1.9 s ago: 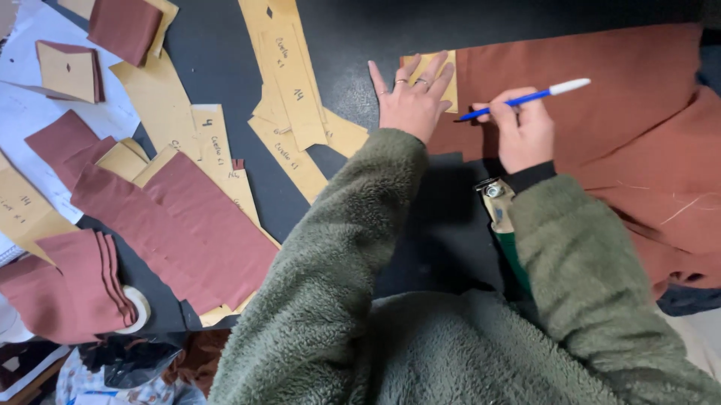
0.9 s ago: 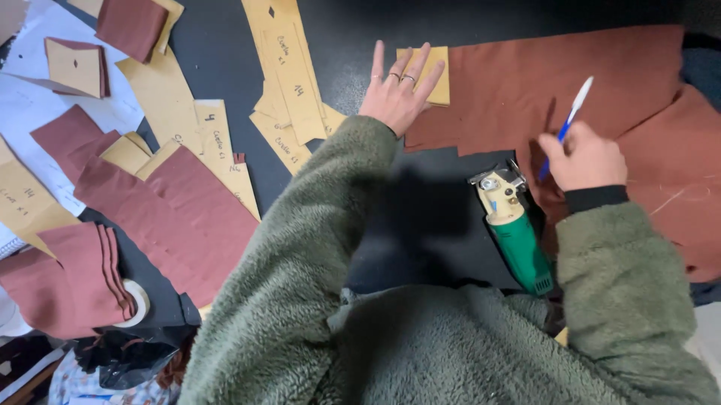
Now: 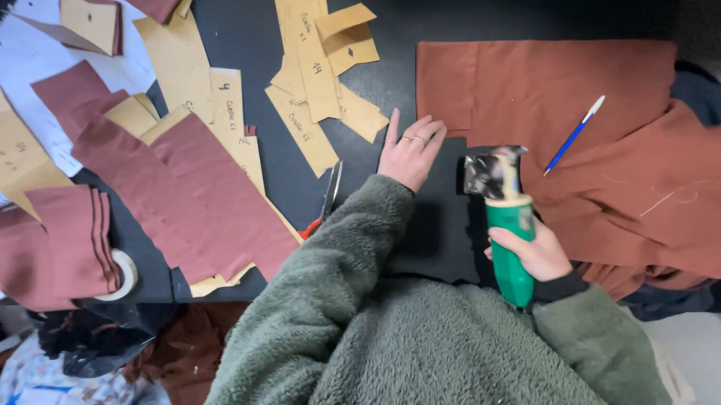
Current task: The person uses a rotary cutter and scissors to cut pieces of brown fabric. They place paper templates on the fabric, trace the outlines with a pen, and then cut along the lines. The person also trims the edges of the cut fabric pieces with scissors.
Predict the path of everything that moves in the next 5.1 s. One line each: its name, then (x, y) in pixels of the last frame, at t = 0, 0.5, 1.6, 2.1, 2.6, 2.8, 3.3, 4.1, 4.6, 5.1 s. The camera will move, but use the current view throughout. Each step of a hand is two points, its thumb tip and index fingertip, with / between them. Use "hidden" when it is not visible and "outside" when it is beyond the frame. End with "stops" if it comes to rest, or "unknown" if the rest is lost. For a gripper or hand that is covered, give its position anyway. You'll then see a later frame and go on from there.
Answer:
green electric rotary cutter: (507, 225) (481, 196) (476, 179) (477, 161) (473, 143) (472, 138) (476, 125) (480, 101) (483, 89) (484, 221)
small folded brown fabric piece: hidden hidden hidden hidden hidden hidden hidden (431, 85) (430, 103) (400, 207)
left hand: (427, 149)/(439, 127) (428, 153)/(447, 137) (431, 155)/(446, 144) (432, 155)/(445, 145) (437, 149)/(443, 140) (440, 147)/(442, 138) (436, 141)/(439, 133) (434, 145)/(437, 134) (428, 158)/(432, 149) (375, 261)/(384, 249)
right hand: (498, 234)/(495, 223) (471, 201)/(487, 195) (470, 181)/(483, 174) (468, 164)/(479, 155) (465, 150)/(475, 140) (463, 144)/(474, 134) (464, 128)/(476, 123) (465, 104)/(477, 98) (468, 91)/(481, 86) (490, 240)/(490, 206)

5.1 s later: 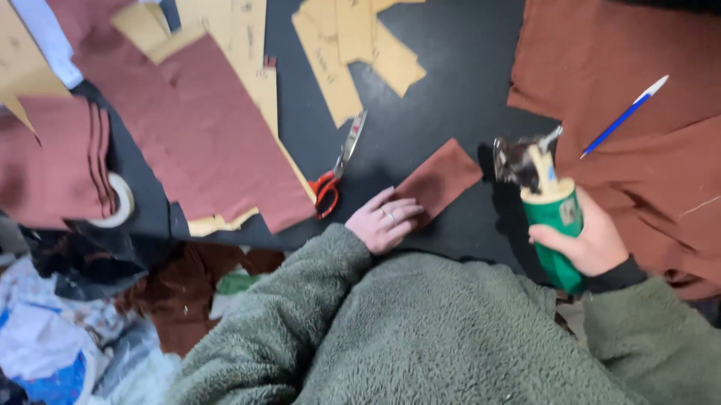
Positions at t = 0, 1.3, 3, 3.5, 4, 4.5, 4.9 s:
green electric rotary cutter: (549, 208) (384, 247) hidden hidden (365, 323) stops
small folded brown fabric piece: (440, 179) (427, 167) (445, 148) (445, 148) (441, 157) (392, 205) (281, 215)
small brown fabric scrap: hidden hidden (177, 282) (73, 294) stops
left hand: (403, 232)/(415, 221) (405, 223)/(416, 212) (188, 281)/(191, 274) (295, 239)/(297, 238) (416, 188)/(421, 167) (391, 206)/(384, 175) (289, 222)/(282, 203)
right hand: (536, 228)/(542, 192) (457, 238)/(473, 205) unknown

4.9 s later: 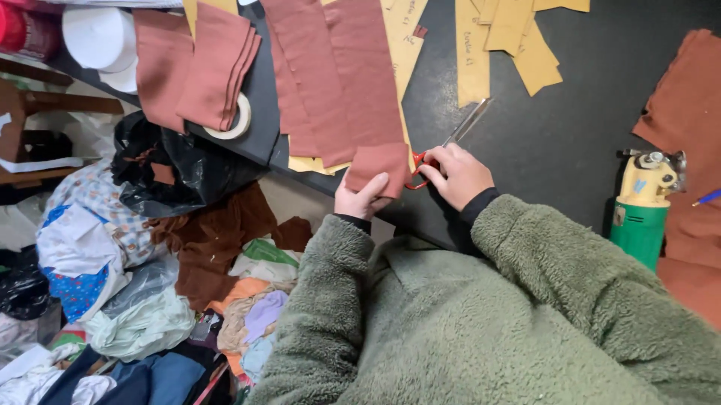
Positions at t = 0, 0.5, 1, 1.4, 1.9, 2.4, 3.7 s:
small folded brown fabric piece: (379, 168) (386, 145) (392, 137) (387, 129) (407, 117) (438, 138) (456, 159)
red-handled scissors: (447, 144) (440, 152) (451, 160) (470, 175) (479, 218) (485, 195) (493, 204)
left hand: (384, 176)/(378, 159) (382, 155)/(379, 135) (397, 147)/(376, 125) (383, 140)/(381, 118) (405, 135)/(401, 107) (442, 166)/(435, 124) (462, 188)/(469, 158)
right hand: (423, 168)/(428, 161) (420, 189)/(452, 161) (455, 191)/(471, 160) (479, 212)/(468, 193) (507, 259)/(469, 257) (528, 231)/(452, 216) (509, 236)/(472, 224)

